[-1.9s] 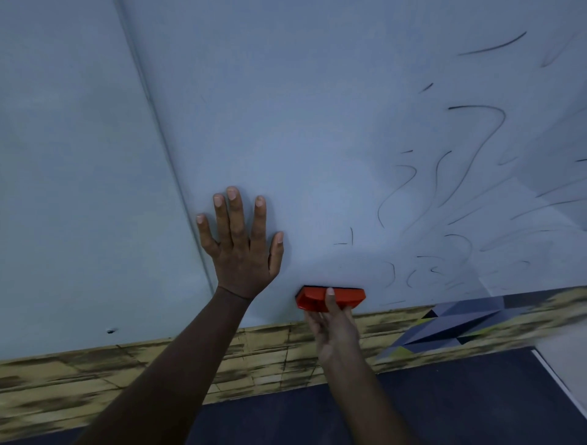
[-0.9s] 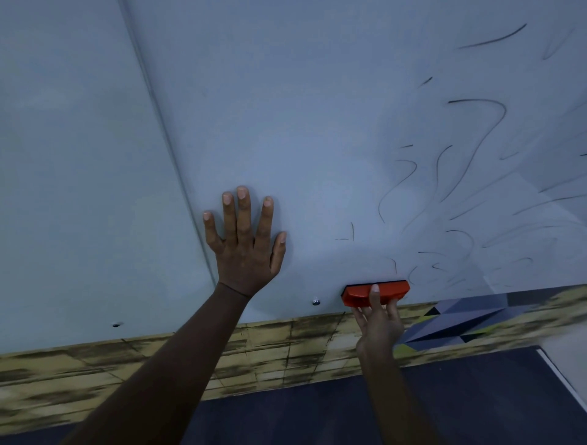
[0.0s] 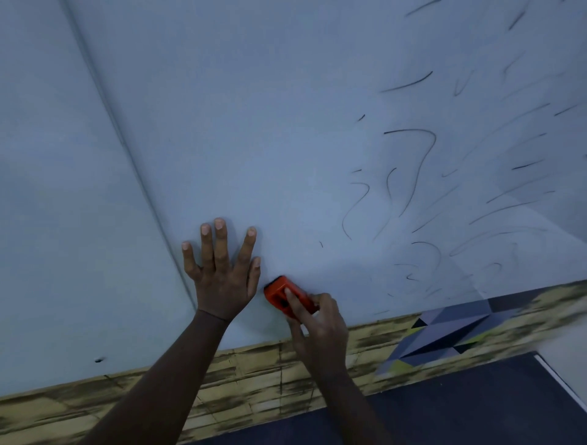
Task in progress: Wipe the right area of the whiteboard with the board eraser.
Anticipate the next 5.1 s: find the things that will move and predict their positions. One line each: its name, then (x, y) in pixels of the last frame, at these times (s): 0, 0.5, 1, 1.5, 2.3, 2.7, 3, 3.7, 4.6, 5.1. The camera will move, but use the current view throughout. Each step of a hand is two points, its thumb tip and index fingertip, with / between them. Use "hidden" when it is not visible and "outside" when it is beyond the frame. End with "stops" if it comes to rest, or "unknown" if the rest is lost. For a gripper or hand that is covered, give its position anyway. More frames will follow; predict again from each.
red board eraser: (292, 298) (374, 311) (317, 278) (422, 215) (356, 215) (475, 151) (347, 214) (513, 66) outside (371, 123)
left hand: (253, 254)/(242, 225) (251, 255)/(240, 225) (253, 258)/(242, 228) (253, 261)/(243, 232) (250, 236)/(240, 206) (259, 72)/outside (261, 71)/outside (265, 75)/outside (262, 77)/outside (265, 81)/outside
right hand: (291, 313)/(295, 286) (379, 303)/(375, 308) (316, 296)/(322, 267) (412, 221)/(441, 203) (358, 223)/(400, 183) (451, 160)/(498, 126) (341, 233)/(346, 196) (476, 81)/(532, 28) (489, 0)/outside (364, 142)/(376, 72)

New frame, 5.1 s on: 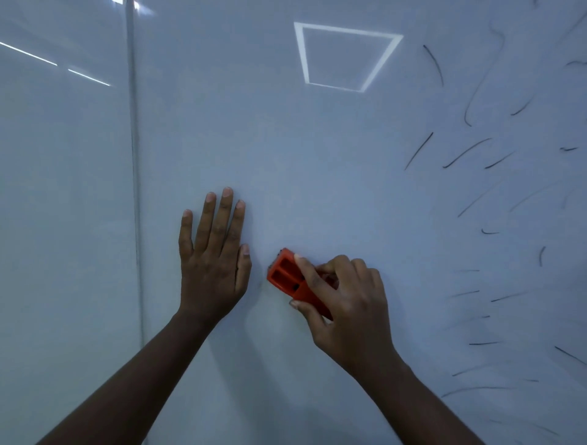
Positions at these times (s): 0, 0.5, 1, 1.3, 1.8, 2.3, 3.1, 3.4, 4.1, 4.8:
red board eraser: (304, 283) (504, 168) (353, 212) (386, 149) (545, 60) (387, 41) outside outside outside outside
left hand: (238, 241)/(232, 200) (259, 169)/(253, 125) (298, 70)/outside (299, 70)/outside (301, 70)/outside (304, 69)/outside outside outside outside outside
right hand: (299, 295)/(307, 250) (497, 158)/(561, 127) (349, 229)/(362, 183) (390, 169)/(390, 128) (520, 65)/(574, 19) (386, 63)/(390, 11) outside outside outside outside

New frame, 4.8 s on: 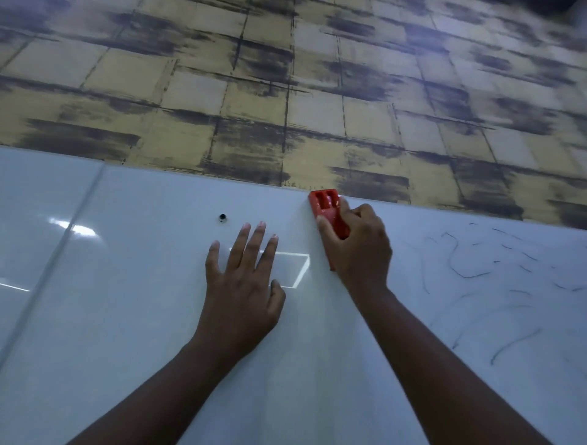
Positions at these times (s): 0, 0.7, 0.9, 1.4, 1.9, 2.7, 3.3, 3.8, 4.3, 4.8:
red board eraser: (330, 223) (447, 262) (398, 281) (455, 298) (413, 371) (495, 366) outside outside outside outside
left hand: (278, 280)/(272, 239) (321, 294)/(309, 252) (320, 295)/(309, 252) (318, 301)/(307, 259) (321, 357)/(307, 308) (322, 434)/(309, 377) outside/(306, 419) outside outside outside
right hand: (327, 216)/(351, 196) (440, 251)/(467, 236) (388, 277)/(408, 249) (446, 290)/(467, 267) (403, 377)/(417, 342) (488, 366)/(501, 337) outside outside outside outside

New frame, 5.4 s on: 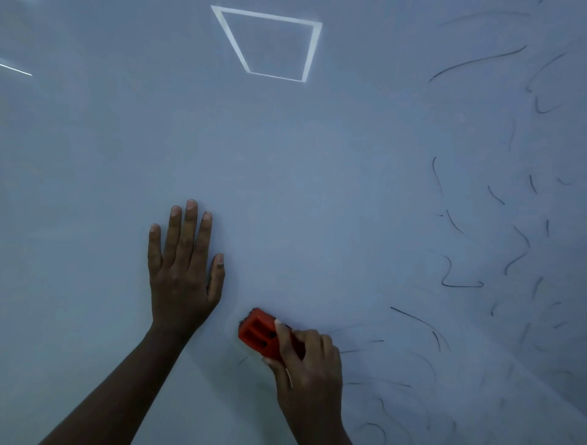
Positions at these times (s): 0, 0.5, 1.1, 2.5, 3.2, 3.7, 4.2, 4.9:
red board eraser: (271, 339) (325, 301) (269, 363) (277, 418) outside outside outside (403, 428)
left hand: (212, 253)/(195, 213) (210, 265)/(195, 229) (211, 280)/(195, 246) (219, 332)/(202, 301) (220, 350)/(207, 318) (221, 359)/(207, 328) (238, 358)/(211, 332) (283, 341)/(276, 313)
right hand: (268, 354)/(279, 325) (317, 314)/(343, 288) (271, 380)/(282, 342) (268, 427)/(284, 431) outside (286, 442)/outside outside (408, 421)/(404, 425)

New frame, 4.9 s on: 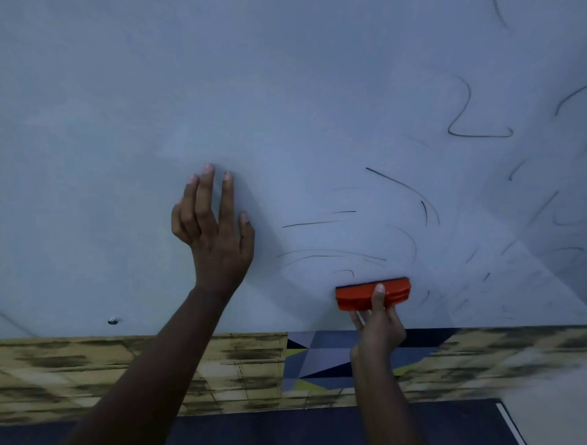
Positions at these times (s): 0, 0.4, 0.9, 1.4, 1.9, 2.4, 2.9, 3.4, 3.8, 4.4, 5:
red board eraser: (372, 294) (361, 323) (365, 275) (296, 271) (397, 291) (282, 251) (410, 219) (426, 203) (307, 263) (398, 282) (338, 333)
left hand: (233, 210)/(216, 175) (238, 217)/(220, 180) (242, 220)/(223, 184) (245, 221)/(226, 186) (245, 224)/(226, 188) (248, 226)/(234, 193) (245, 228)/(233, 196) (249, 132)/(234, 79) (254, 156)/(238, 105) (285, 266)/(263, 238) (283, 293)/(269, 263)
right hand: (378, 288)/(375, 291) (369, 320)/(363, 321) (348, 282)/(381, 275) (290, 286)/(315, 257) (408, 277)/(408, 283) (275, 265)/(304, 236) (410, 217)/(444, 216) (414, 200)/(459, 187) (306, 276)/(317, 243) (394, 282)/(412, 282) (346, 328)/(332, 336)

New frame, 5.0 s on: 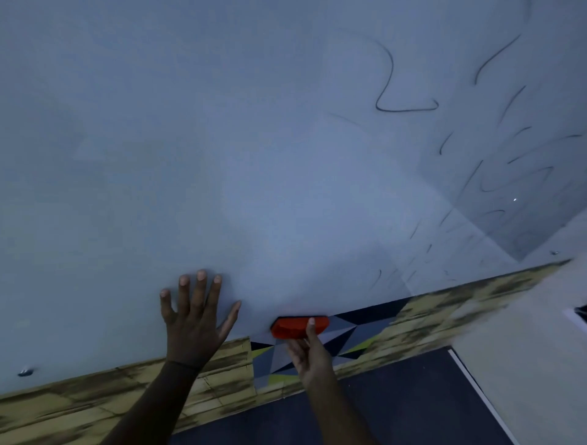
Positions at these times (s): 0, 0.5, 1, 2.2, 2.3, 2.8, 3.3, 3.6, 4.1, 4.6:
red board eraser: (299, 327) (296, 219) (423, 106) outside outside outside outside outside hidden hidden
left hand: (233, 299)/(210, 272) (207, 221)/(185, 180) (174, 75)/outside outside outside outside unknown
right hand: (306, 321)/(293, 330) (281, 237)/(318, 203) (394, 114)/(459, 68) outside outside outside outside unknown

